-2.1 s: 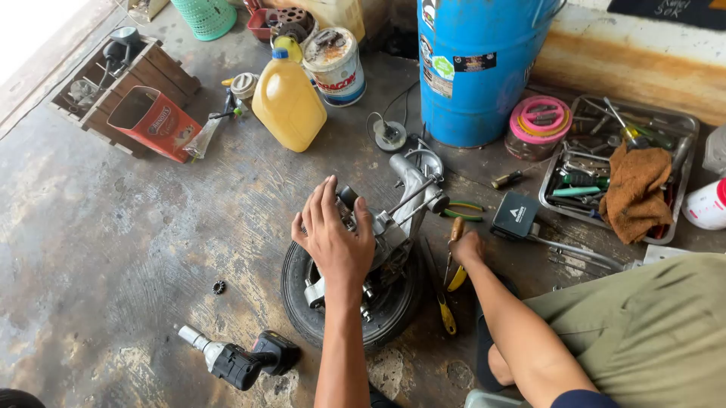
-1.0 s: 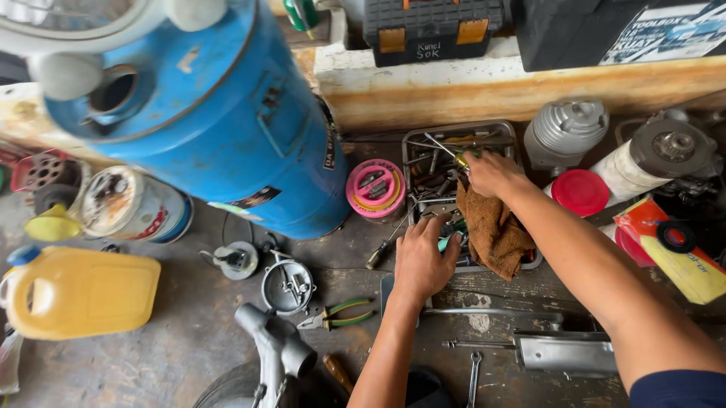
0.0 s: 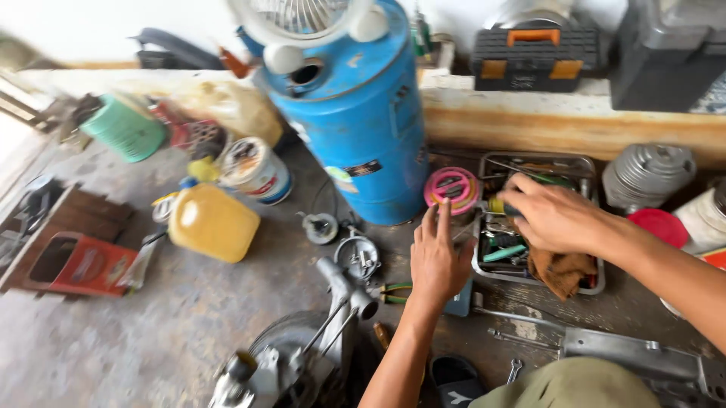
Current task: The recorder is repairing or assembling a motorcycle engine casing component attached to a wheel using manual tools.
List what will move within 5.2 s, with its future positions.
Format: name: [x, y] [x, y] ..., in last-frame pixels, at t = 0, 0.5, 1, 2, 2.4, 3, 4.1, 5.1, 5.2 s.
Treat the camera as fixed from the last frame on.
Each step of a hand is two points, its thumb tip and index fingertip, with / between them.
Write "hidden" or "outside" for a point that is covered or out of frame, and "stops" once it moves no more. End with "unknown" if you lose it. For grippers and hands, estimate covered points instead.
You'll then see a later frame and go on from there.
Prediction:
yellow and black screwdriver: [496, 205] hidden hidden outside outside hidden hidden hidden hidden
left hand: [472, 243]/[445, 202] [357, 394]/[360, 377] outside/[177, 388] [246, 403]/[222, 373] [243, 406]/[219, 379] [246, 399]/[222, 370] outside [244, 398]/[222, 368] [245, 399]/[222, 367]
right hand: [520, 219]/[504, 199] outside/[345, 376] outside outside outside outside outside outside outside

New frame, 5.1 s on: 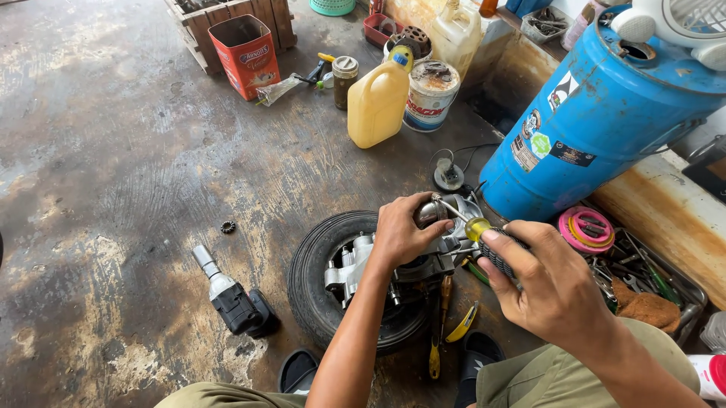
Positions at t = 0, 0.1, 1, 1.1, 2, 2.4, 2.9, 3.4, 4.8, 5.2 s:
yellow and black screwdriver: [485, 237] [487, 237] [489, 237] [488, 237] [487, 234] [486, 236] [486, 233] [482, 243] [503, 242] [492, 236]
left hand: [451, 227]/[432, 198] [452, 228]/[433, 198] [347, 180]/[355, 199] [345, 198]/[312, 165] [446, 224]/[432, 193] [448, 225]/[433, 193] [446, 224]/[432, 193] [447, 226]/[432, 193] [437, 227]/[430, 200] [434, 227]/[427, 204]
right hand: [487, 261]/[493, 233] [490, 254]/[505, 220] [491, 251]/[505, 229] [489, 251]/[505, 228] [486, 252]/[508, 215] [486, 252]/[505, 211] [488, 248]/[504, 222] [487, 263]/[494, 230] [495, 262]/[529, 228] [479, 265]/[511, 241]

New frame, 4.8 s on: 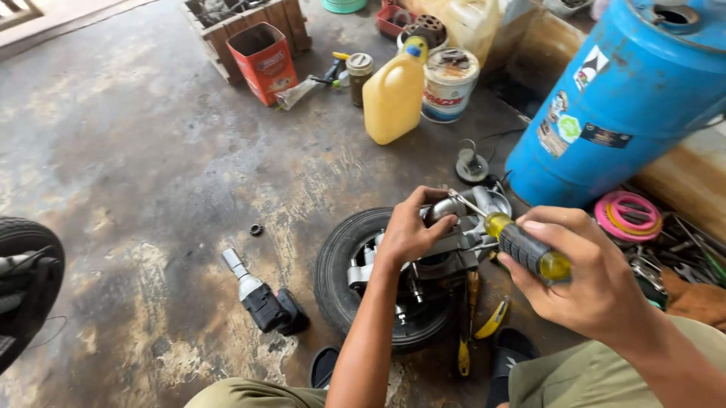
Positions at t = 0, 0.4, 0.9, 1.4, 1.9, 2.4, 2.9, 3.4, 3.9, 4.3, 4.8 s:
yellow and black screwdriver: [514, 239] [502, 234] [502, 238] [512, 199] [517, 202] [522, 206] [526, 209] [528, 216] [526, 219] [525, 220] [549, 218]
short rubber hose with metal clamp: [462, 203] [462, 203] [462, 203] [462, 203] [461, 202] [474, 198] [497, 202] [497, 207] [495, 208] [495, 208] [505, 209]
left hand: [451, 223]/[444, 195] [449, 222]/[441, 200] [446, 223]/[437, 199] [450, 221]/[439, 196] [456, 223]/[445, 198] [459, 222]/[450, 194] [460, 219]/[458, 190] [461, 206]/[453, 191] [448, 197]/[449, 191] [437, 185]/[445, 194] [463, 183]/[463, 161]
right hand: [508, 260]/[540, 224] [491, 263]/[520, 239] [490, 263]/[513, 240] [487, 212]/[485, 175] [471, 216]/[463, 191] [483, 209]/[476, 189] [505, 218]/[492, 190] [509, 229]/[496, 188] [508, 231]/[498, 189] [510, 230]/[498, 189] [514, 229]/[505, 184]

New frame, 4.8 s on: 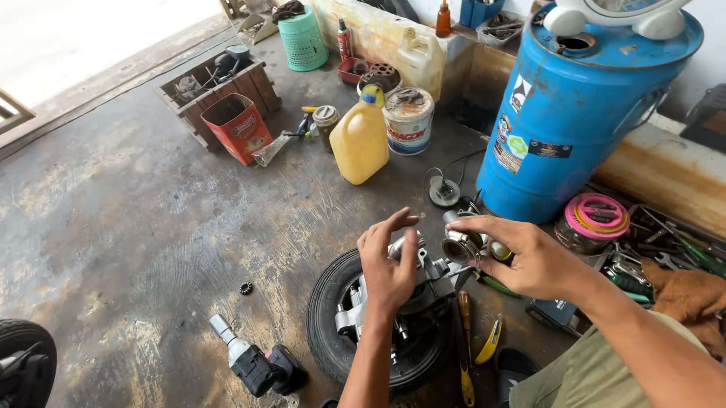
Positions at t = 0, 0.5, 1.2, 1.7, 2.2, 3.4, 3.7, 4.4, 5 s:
yellow and black screwdriver: [499, 249] [518, 257] [522, 255] [524, 255] [517, 252] [514, 258] [509, 255] [512, 270] [529, 290]
short rubber hose with metal clamp: [461, 246] [476, 259] [477, 253] [483, 251] [481, 243] [473, 248] [470, 246] [471, 251] [483, 274]
left hand: [414, 230]/[411, 208] [475, 277]/[460, 239] [479, 269]/[470, 256] [488, 284]/[484, 264] [478, 266]/[476, 257] [468, 257]/[469, 261] [462, 258]/[466, 259] [449, 249]/[460, 276] [479, 274]/[485, 265]
right hand: [472, 264]/[452, 224] [487, 267]/[467, 235] [489, 264]/[472, 229] [500, 268]/[481, 230] [495, 271]/[475, 217] [484, 265]/[472, 233] [477, 266]/[474, 231] [489, 267]/[479, 237] [513, 277]/[481, 266]

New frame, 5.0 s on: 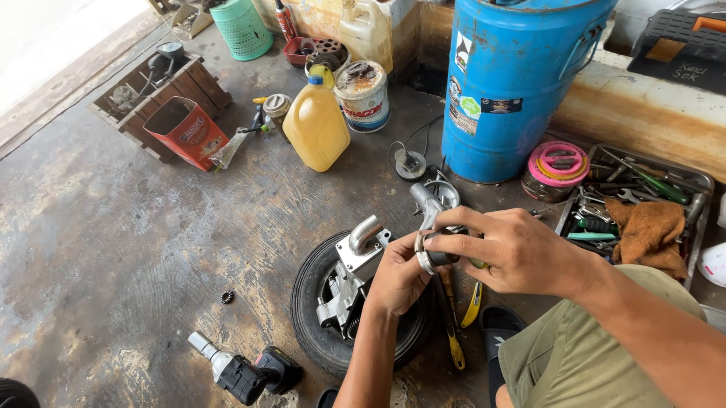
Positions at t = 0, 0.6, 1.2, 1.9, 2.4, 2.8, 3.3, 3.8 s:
yellow and black screwdriver: [478, 261] [521, 273] [567, 223] [547, 235] [543, 239] [550, 242] [547, 244] [548, 248]
short rubber hose with metal clamp: [437, 248] [478, 264] [521, 216] [506, 231] [500, 236] [502, 237] [499, 238] [497, 243]
left hand: [436, 248]/[441, 237] [485, 264]/[479, 257] [483, 236]/[486, 256] [494, 237]/[490, 234] [481, 237]/[486, 221] [485, 238]/[490, 220] [519, 268]/[497, 216] [488, 261]/[488, 224]
right hand: [462, 249]/[426, 245] [512, 273]/[479, 252] [546, 240]/[524, 199] [531, 249]/[506, 211] [522, 259]/[505, 219] [525, 252]/[507, 218] [517, 258]/[507, 218] [507, 261]/[501, 226]

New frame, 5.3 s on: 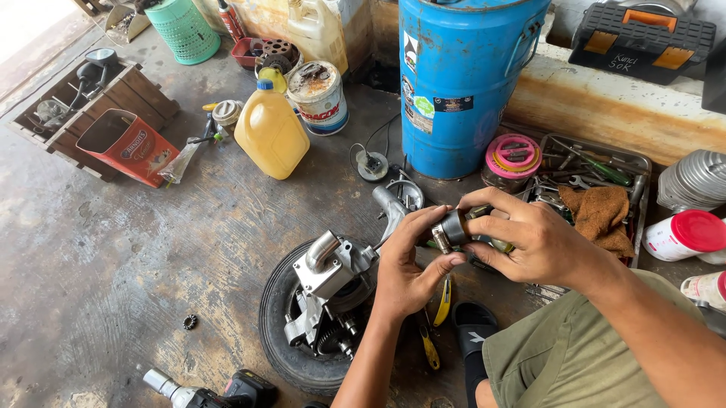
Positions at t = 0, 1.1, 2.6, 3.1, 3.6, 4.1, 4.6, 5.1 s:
yellow and black screwdriver: [501, 243] [496, 239] [383, 165] [372, 181] [362, 202] [358, 212] [356, 216] [355, 219]
short rubber hose with metal clamp: [451, 231] [453, 228] [360, 166] [346, 191] [334, 214] [329, 224] [326, 231] [325, 232]
left hand: [467, 258]/[443, 207] [469, 249]/[445, 210] [330, 214]/[328, 204] [279, 218]/[282, 204] [269, 226]/[280, 211] [296, 227]/[311, 213] [295, 229]/[314, 217] [326, 241]/[316, 224]
right hand: [469, 243]/[460, 235] [475, 244]/[449, 207] [376, 181]/[362, 156] [365, 203]/[346, 176] [353, 221]/[331, 202] [350, 232]/[326, 214] [346, 239]/[324, 220] [343, 242]/[320, 221]

